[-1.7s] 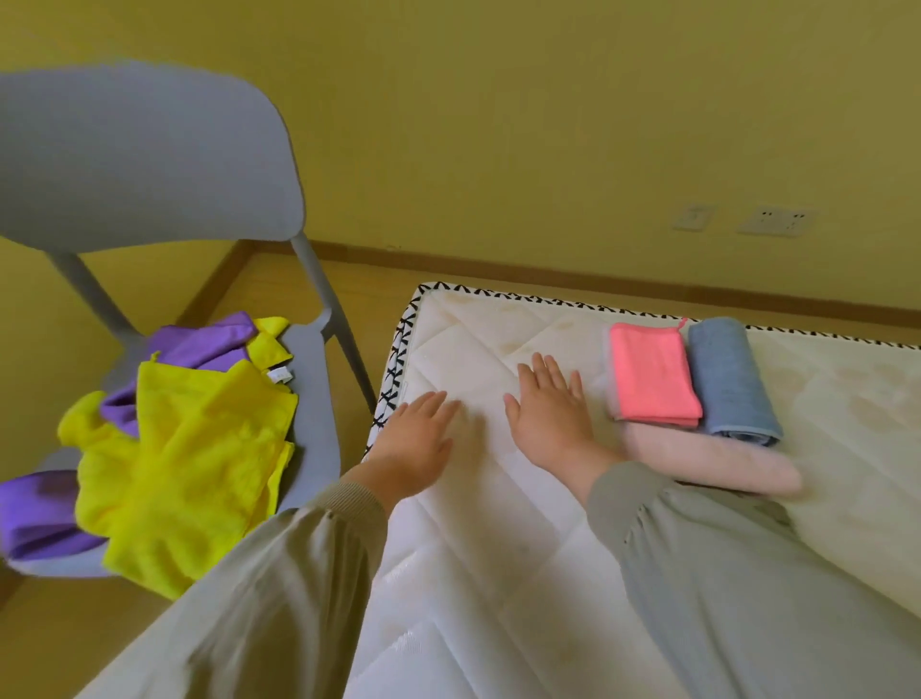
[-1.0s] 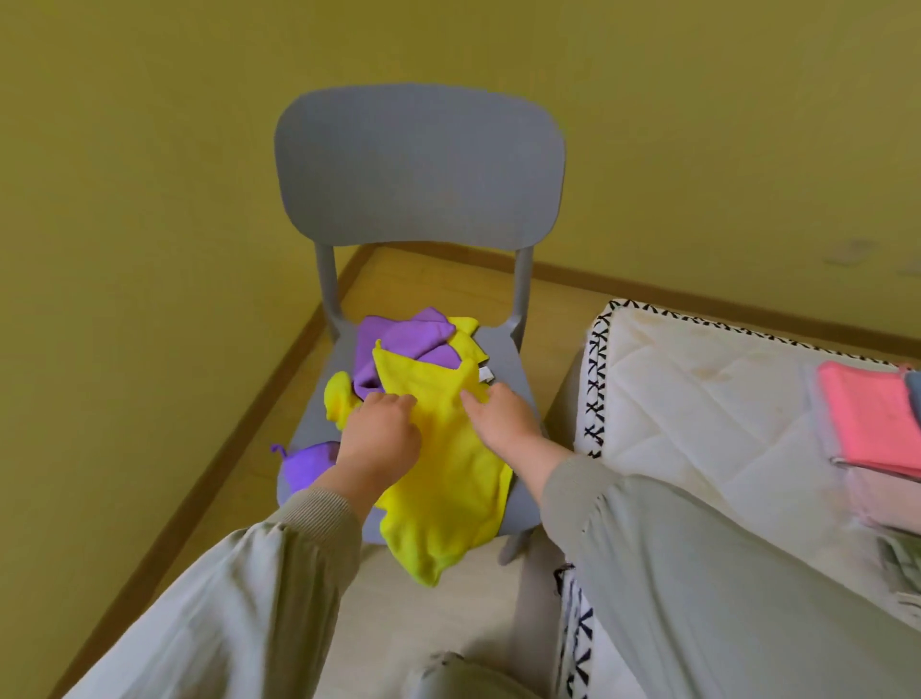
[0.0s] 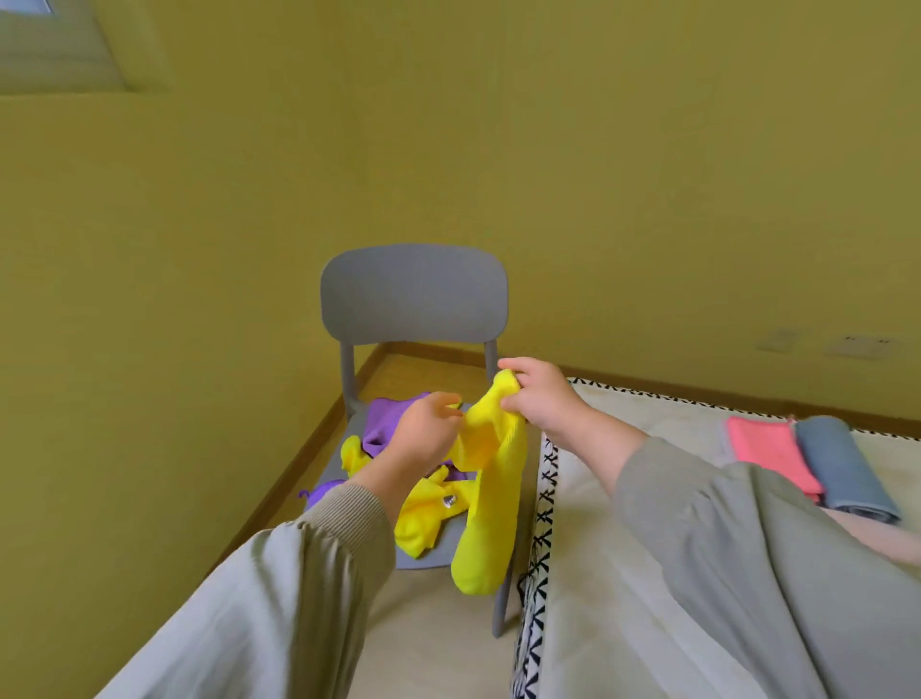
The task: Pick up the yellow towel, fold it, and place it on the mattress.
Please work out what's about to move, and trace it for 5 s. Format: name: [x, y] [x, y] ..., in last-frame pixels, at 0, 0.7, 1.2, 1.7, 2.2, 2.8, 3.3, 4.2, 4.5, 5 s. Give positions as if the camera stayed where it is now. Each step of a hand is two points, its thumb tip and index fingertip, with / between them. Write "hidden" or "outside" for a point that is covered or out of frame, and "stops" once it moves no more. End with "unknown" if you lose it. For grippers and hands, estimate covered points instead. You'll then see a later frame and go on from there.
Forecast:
yellow towel: [494, 476] [648, 528] [604, 588] [632, 547] [600, 496] [593, 468] [662, 563] [620, 622] [616, 535] [623, 562]
left hand: [455, 419]/[458, 399] [576, 384]/[560, 406] [609, 334]/[586, 354] [618, 373]/[573, 384] [520, 366]/[495, 379] [443, 368]/[441, 365] [540, 386]/[500, 388] [492, 469]/[492, 471] [511, 414]/[516, 412] [517, 552]/[533, 545]
right hand: [501, 411]/[493, 370] [675, 365]/[659, 364] [638, 425]/[628, 410] [643, 373]/[719, 376] [672, 339]/[673, 343] [722, 292]/[711, 317] [776, 351]/[799, 347] [672, 477]/[666, 482] [676, 418]/[672, 414] [712, 545]/[713, 542]

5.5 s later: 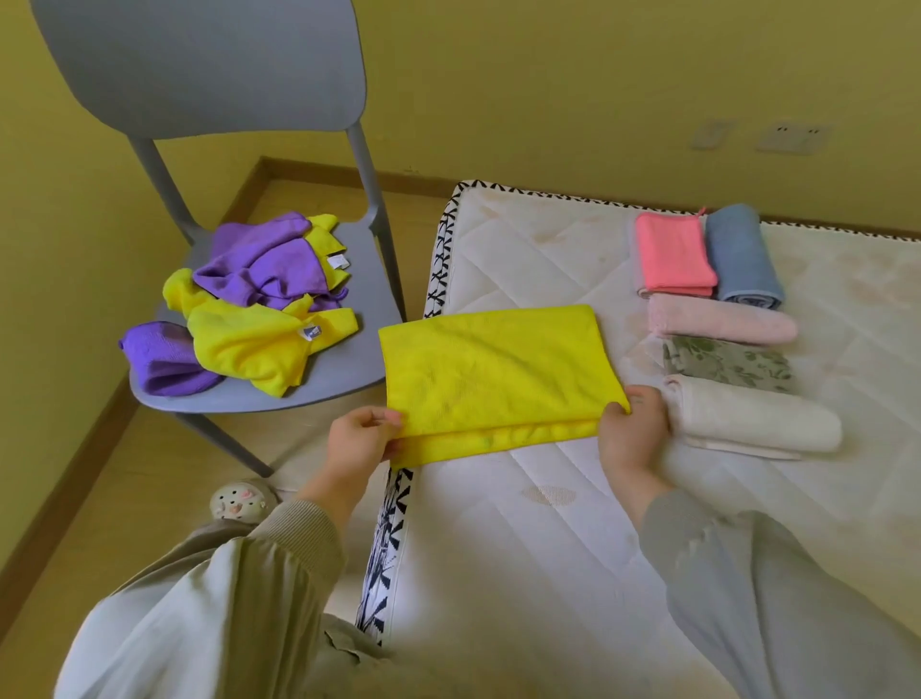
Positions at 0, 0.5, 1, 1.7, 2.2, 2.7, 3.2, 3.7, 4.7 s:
left hand: [392, 430]/[400, 423] [400, 446]/[414, 446] [406, 469]/[405, 437] [467, 398]/[462, 362] [470, 398]/[458, 360] [470, 401]/[460, 362] [463, 373]/[459, 364] [460, 361]/[447, 325] [476, 412]/[468, 366]
right hand: [620, 410]/[623, 394] [632, 421]/[624, 406] [619, 433]/[621, 410] [510, 377]/[512, 338] [480, 367]/[480, 336] [539, 340]/[555, 313] [507, 375]/[521, 347] [509, 369]/[522, 341] [525, 352]/[543, 325]

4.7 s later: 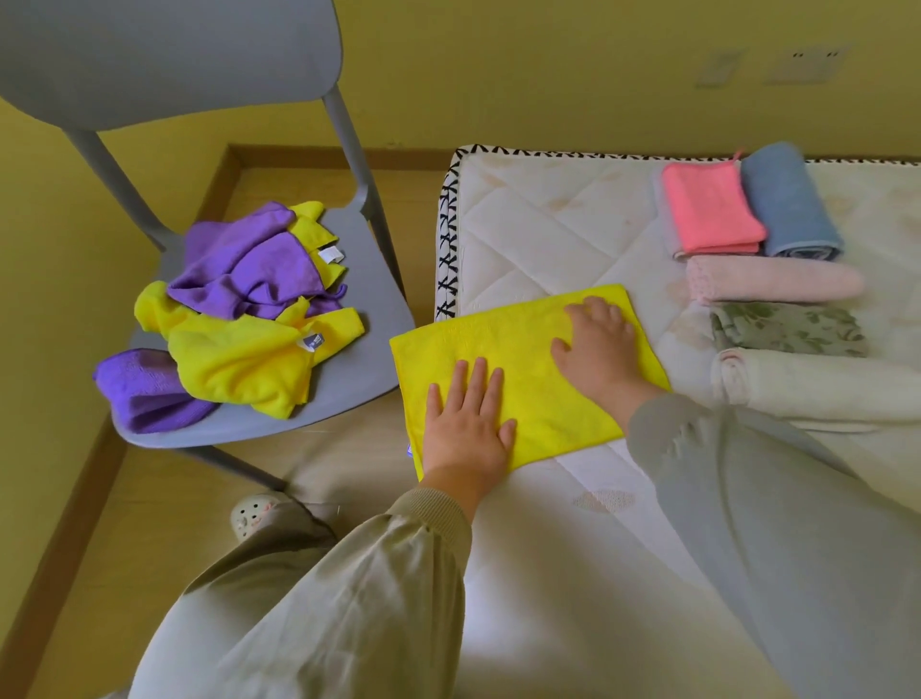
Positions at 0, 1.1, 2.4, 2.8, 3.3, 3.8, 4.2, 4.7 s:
yellow towel: [528, 378] [500, 365] [342, 544] [313, 514] [291, 422] [367, 335] [457, 382] [582, 457]
left hand: [511, 412]/[496, 360] [446, 232]/[436, 182] unknown
right hand: [557, 338]/[574, 305] [476, 250]/[484, 218] outside outside outside outside outside [694, 130]/[682, 156]

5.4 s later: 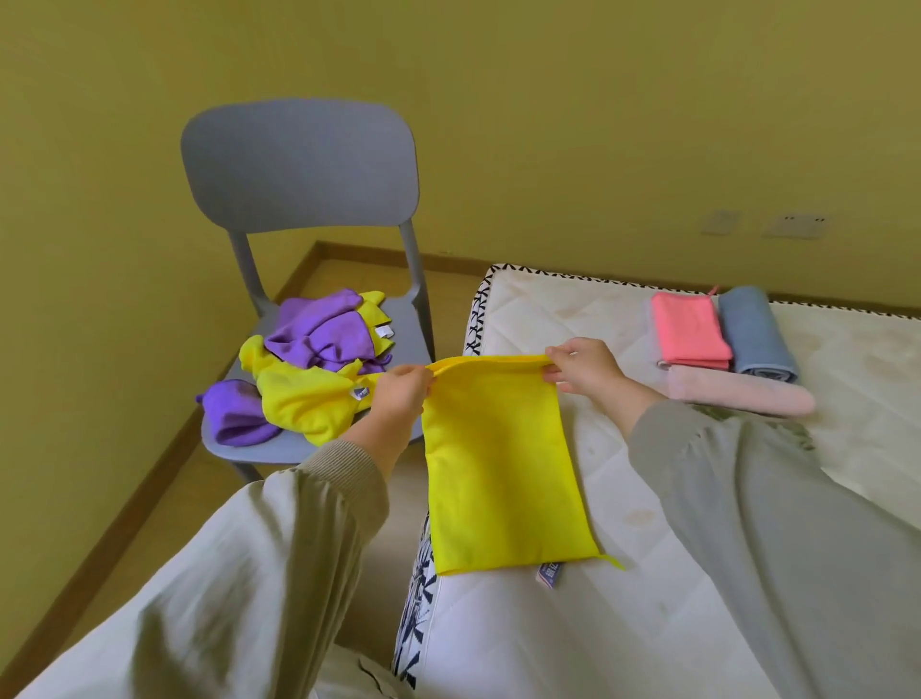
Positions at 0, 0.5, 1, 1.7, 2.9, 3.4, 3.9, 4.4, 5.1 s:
yellow towel: [504, 468] [503, 423] [504, 432] [502, 439] [514, 439] [511, 429] [508, 403] [499, 418] [510, 491]
left hand: [424, 375]/[432, 378] [422, 353]/[432, 363] [446, 454]/[452, 444] [442, 465]/[445, 459] [488, 438]/[490, 403] [489, 416]/[477, 359] [502, 370]/[512, 367] [483, 390]/[486, 381] [498, 487]/[498, 448]
right hand: [549, 349]/[549, 360] [555, 348]/[558, 347] [574, 453]/[565, 443] [568, 462]/[561, 456] [539, 413]/[561, 393] [535, 403]/[528, 388] [582, 319]/[563, 340] [552, 393]/[527, 388] [523, 478]/[527, 455]

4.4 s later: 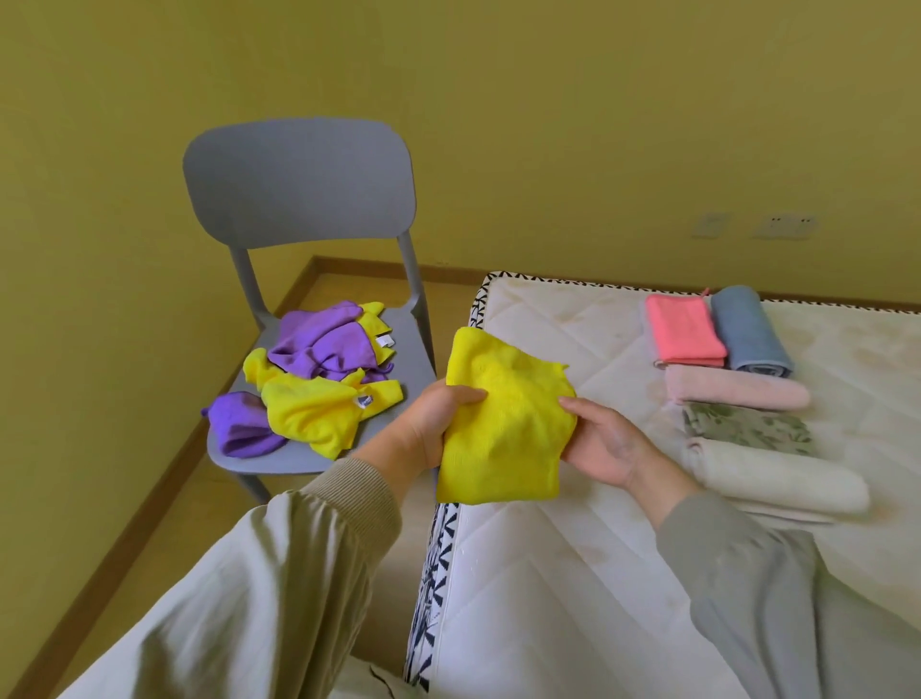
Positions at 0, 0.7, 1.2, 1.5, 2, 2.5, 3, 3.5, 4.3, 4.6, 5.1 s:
yellow towel: [504, 421] [516, 495] [516, 495] [523, 493] [524, 491] [518, 462] [517, 466] [519, 482] [517, 481] [514, 487] [521, 480]
left hand: [486, 394]/[489, 386] [504, 490]/[503, 453] [501, 506]/[491, 460] [478, 472]/[458, 452] [483, 474]/[477, 471] [476, 448]/[474, 438] [471, 463]/[473, 458] [486, 473]/[471, 480] [471, 500]/[475, 477] [465, 505]/[456, 470] [516, 493]/[518, 451]
right hand: [554, 394]/[529, 391] [528, 481]/[531, 459] [539, 482]/[543, 456] [579, 459]/[584, 479] [557, 474]/[561, 467] [556, 453]/[560, 443] [558, 450]/[546, 446] [553, 467]/[544, 454] [551, 494]/[551, 477] [550, 495]/[558, 485] [596, 459]/[590, 450]

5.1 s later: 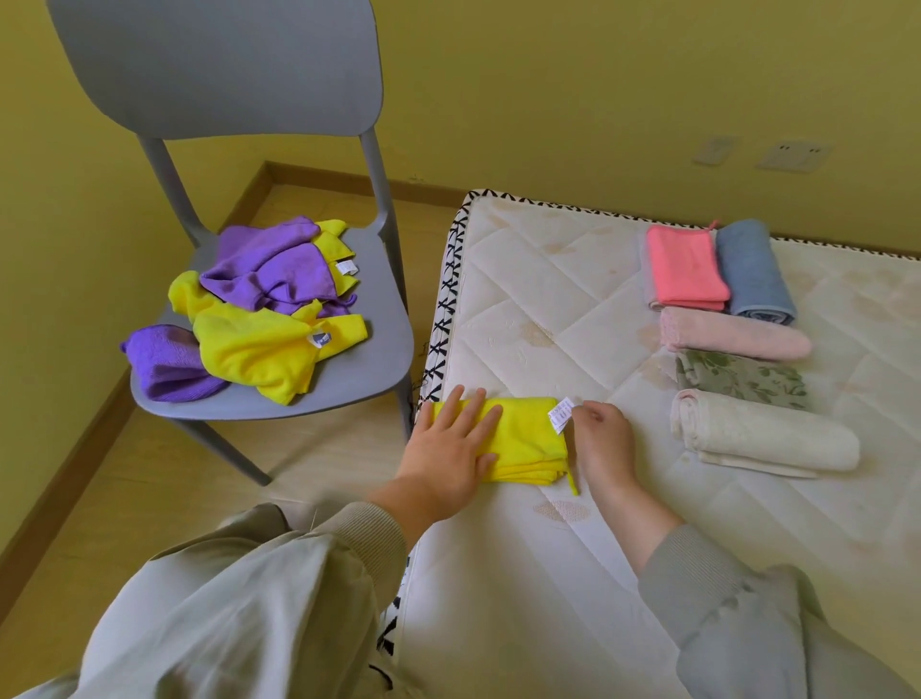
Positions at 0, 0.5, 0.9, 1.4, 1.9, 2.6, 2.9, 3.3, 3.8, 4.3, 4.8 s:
yellow towel: [511, 440] [511, 440] [511, 440] [511, 440] [498, 439] [527, 373] [525, 436] [525, 437] [510, 410] [574, 307] [678, 237]
left hand: [495, 446]/[498, 399] [494, 454]/[487, 398] [489, 459]/[474, 400] [462, 418]/[441, 378] [458, 436]/[428, 393] [446, 388]/[462, 369] [453, 464]/[468, 450] [464, 438]/[455, 433] [485, 423]/[474, 422] [478, 340]/[479, 345] [578, 366]/[510, 314]
right hand: [584, 410]/[577, 400] [519, 424]/[519, 412] [518, 428]/[528, 387] [565, 385]/[549, 383] [533, 424]/[540, 411] [580, 390]/[575, 372] [578, 464]/[585, 469] [559, 425]/[541, 427] [517, 379]/[513, 388] [563, 304]/[569, 306] [674, 235]/[674, 241]

